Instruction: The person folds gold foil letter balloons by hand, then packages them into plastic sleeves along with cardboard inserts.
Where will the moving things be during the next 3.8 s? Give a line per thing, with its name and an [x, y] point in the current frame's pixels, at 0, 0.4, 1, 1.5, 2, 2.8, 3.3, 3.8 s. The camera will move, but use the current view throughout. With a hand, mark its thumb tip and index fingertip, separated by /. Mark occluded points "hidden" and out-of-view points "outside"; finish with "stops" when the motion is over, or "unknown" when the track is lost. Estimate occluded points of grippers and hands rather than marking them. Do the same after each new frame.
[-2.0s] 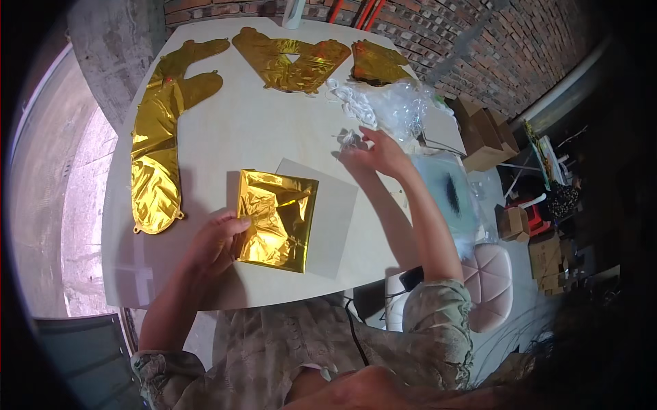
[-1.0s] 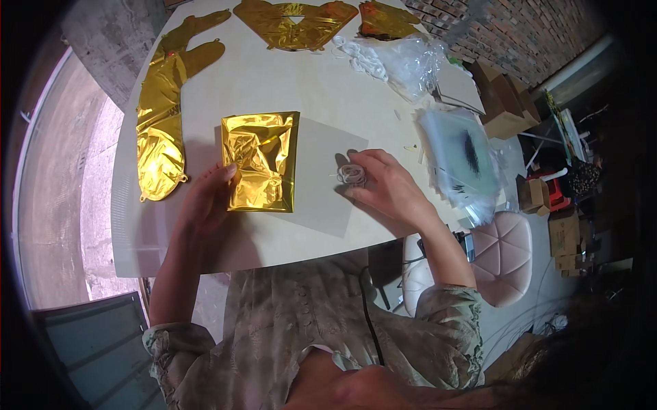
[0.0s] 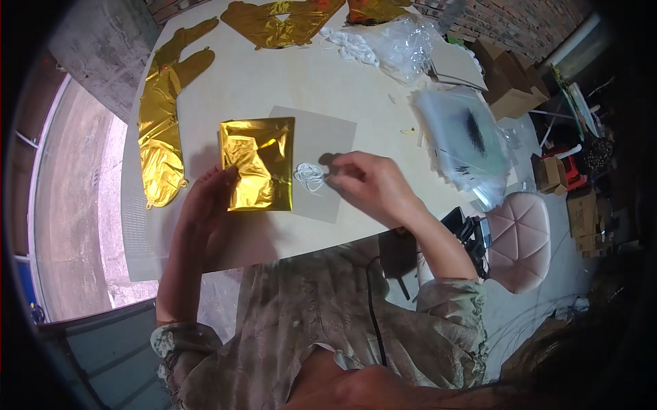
folded gold foil balloons: [258, 164] [293, 152] [288, 148] [287, 145] [311, 161] [302, 161] [300, 166] [301, 167]
small white ribbon coil: [309, 176] [330, 180] hidden hidden hidden hidden hidden hidden
left hand: [228, 168]/[237, 166] [260, 153]/[268, 153] [259, 151]/[273, 149] [257, 151]/[267, 151] [283, 154]/[286, 159] [284, 159]/[282, 163] [286, 155]/[278, 162] [289, 141]/[274, 152]
right hand: [334, 185]/[334, 177] [347, 201]/[345, 189] [340, 194]/[331, 184] [322, 185]/[315, 164] [371, 185]/[375, 167] [310, 210]/[319, 133] [310, 211]/[322, 138] unknown

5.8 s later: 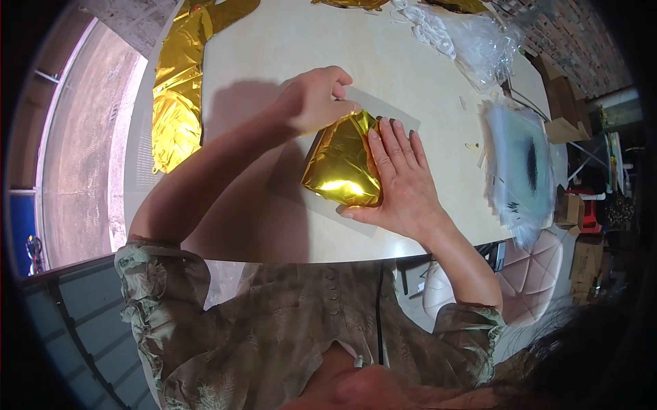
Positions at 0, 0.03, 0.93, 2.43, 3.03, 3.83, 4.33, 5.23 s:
folded gold foil balloons: [345, 160] [345, 160] [356, 167] [359, 158] [340, 130] [259, 132] [264, 144] [283, 148]
cardboard insert printed FALL: [347, 161] [347, 161] [347, 161] [349, 155] [346, 112] [273, 122] [270, 133] [286, 147]
clear plastic sleeve: hidden hidden hidden hidden hidden [515, 162] [406, 156] [409, 151]
left hand: [354, 101]/[347, 93] [353, 104]/[346, 91] [353, 188]/[371, 128] [346, 150]/[357, 100] [317, 180]/[332, 164] [233, 153]/[247, 148] [229, 152]/[246, 152] [254, 146]/[258, 149]

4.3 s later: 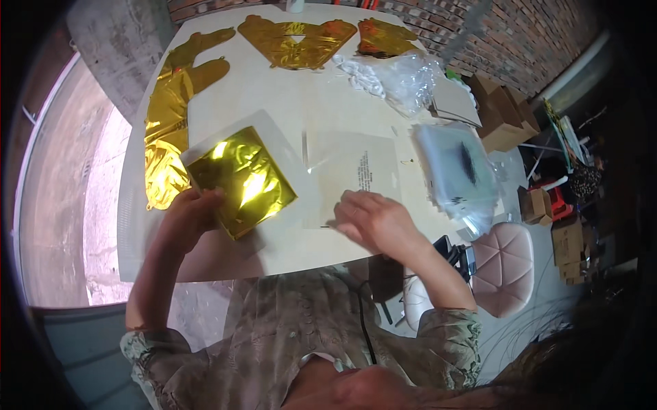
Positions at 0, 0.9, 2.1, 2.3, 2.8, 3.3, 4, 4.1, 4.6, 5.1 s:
folded gold foil balloons: [241, 181] [256, 185] [282, 173] [289, 173] [302, 177] [324, 180] [289, 167] [288, 169] [292, 172] [306, 201]
cardboard insert printed FALL: [244, 174] [258, 186] [289, 175] [297, 176] [307, 179] [331, 180] [297, 162] [295, 162] [297, 165] [301, 201]
clear plastic sleeve: [352, 178] [353, 173] [353, 179] [356, 180] [356, 184] [350, 182] [312, 151] [309, 151] [305, 158] [306, 197]
left hand: [215, 187]/[227, 190] [234, 183]/[236, 189] [268, 172]/[261, 178] [274, 172]/[270, 178] [289, 175]/[283, 179] [314, 178]/[310, 181] [279, 179]/[286, 176] [278, 184]/[286, 179] [276, 194]/[285, 186] [284, 211]/[290, 208]
right hand: [352, 218]/[340, 202] [336, 197]/[324, 190] [332, 194]/[328, 190] [335, 195]/[329, 190] [337, 198]/[330, 194] [338, 200]/[328, 198] [414, 151]/[424, 130] [397, 167]/[390, 151] [330, 187]/[322, 170] [348, 164]/[340, 111]

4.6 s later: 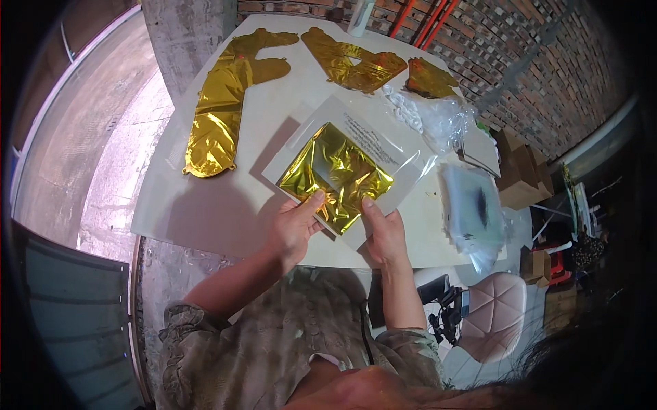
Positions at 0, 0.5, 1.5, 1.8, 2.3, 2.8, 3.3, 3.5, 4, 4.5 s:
folded gold foil balloons: [335, 176] [340, 206] [324, 200] [321, 210] [325, 206] [325, 215] [328, 209] [332, 199] [335, 199] [336, 226]
cardboard insert printed FALL: [341, 171] [336, 205] [329, 194] [324, 204] [327, 198] [328, 206] [329, 200] [333, 192] [335, 193] [330, 221]
clear plastic sleeve: [349, 167] [341, 202] [332, 190] [327, 200] [329, 194] [329, 201] [330, 196] [333, 190] [335, 191] [330, 221]
left hand: [316, 192]/[325, 187] [319, 209]/[323, 209] [312, 215]/[316, 217] [308, 220]/[315, 221] [323, 271]/[328, 241] [318, 269]/[319, 254] [317, 264]/[320, 253] [317, 264]/[323, 249] [317, 266]/[326, 249] [278, 273]/[270, 253]
right hand: [366, 198]/[360, 182] [391, 178]/[397, 132] [341, 266]/[332, 250] [350, 263]/[343, 246] [363, 248]/[356, 236] [340, 265]/[335, 254] [338, 260]/[335, 244] [339, 252]/[335, 233] [344, 252]/[338, 234] [363, 269]/[365, 266]

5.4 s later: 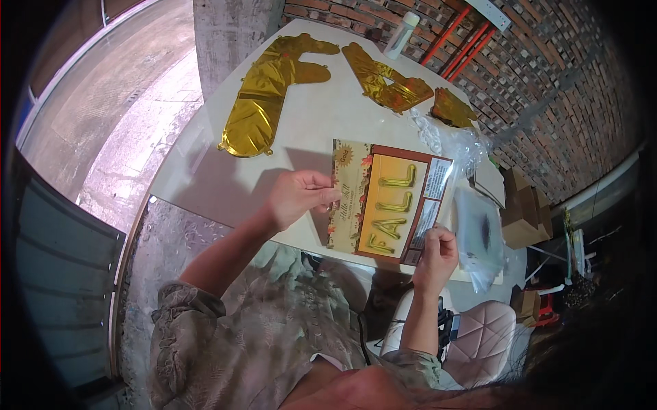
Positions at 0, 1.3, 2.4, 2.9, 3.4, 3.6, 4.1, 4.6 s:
folded gold foil balloons: hidden [352, 199] [368, 188] hidden hidden hidden [400, 189] [380, 199]
cardboard insert printed FALL: [388, 204] [343, 199] [361, 186] [399, 192] [397, 193] [396, 197] [391, 187] [371, 199]
clear plastic sleeve: [388, 204] [340, 203] [360, 190] [397, 193] [395, 194] [394, 198] [389, 190] [368, 202]
left hand: [335, 192]/[337, 191] [328, 277]/[339, 260] [348, 242]/[344, 216] [347, 185]/[350, 188] [344, 189]/[344, 190] [346, 187]/[344, 189] [339, 259]/[327, 248] [348, 271]/[363, 256]
right hand: [429, 233]/[430, 232] [350, 255]/[350, 242] [381, 236]/[379, 219] [430, 227]/[425, 220] [424, 229]/[419, 221] [425, 231]/[419, 223] [408, 238]/[407, 220] [371, 246]/[371, 232]

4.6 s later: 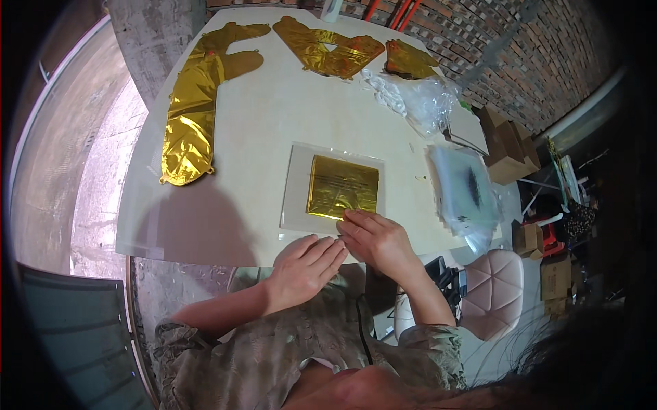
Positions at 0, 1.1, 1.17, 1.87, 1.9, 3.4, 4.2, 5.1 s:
left hand: [331, 271]/[342, 252] [315, 243]/[323, 222] [318, 242]/[326, 219] [288, 229]/[293, 214] [289, 228]/[292, 216] [291, 228]/[291, 221] [334, 226]/[350, 201] [328, 225]/[350, 200]
right hand: [349, 238]/[345, 224] [428, 118]/[429, 119] [428, 115]/[429, 117] [354, 233]/[350, 215] [346, 244]/[338, 227] [312, 228]/[329, 214] [343, 251]/[341, 243] [343, 247]/[342, 239]

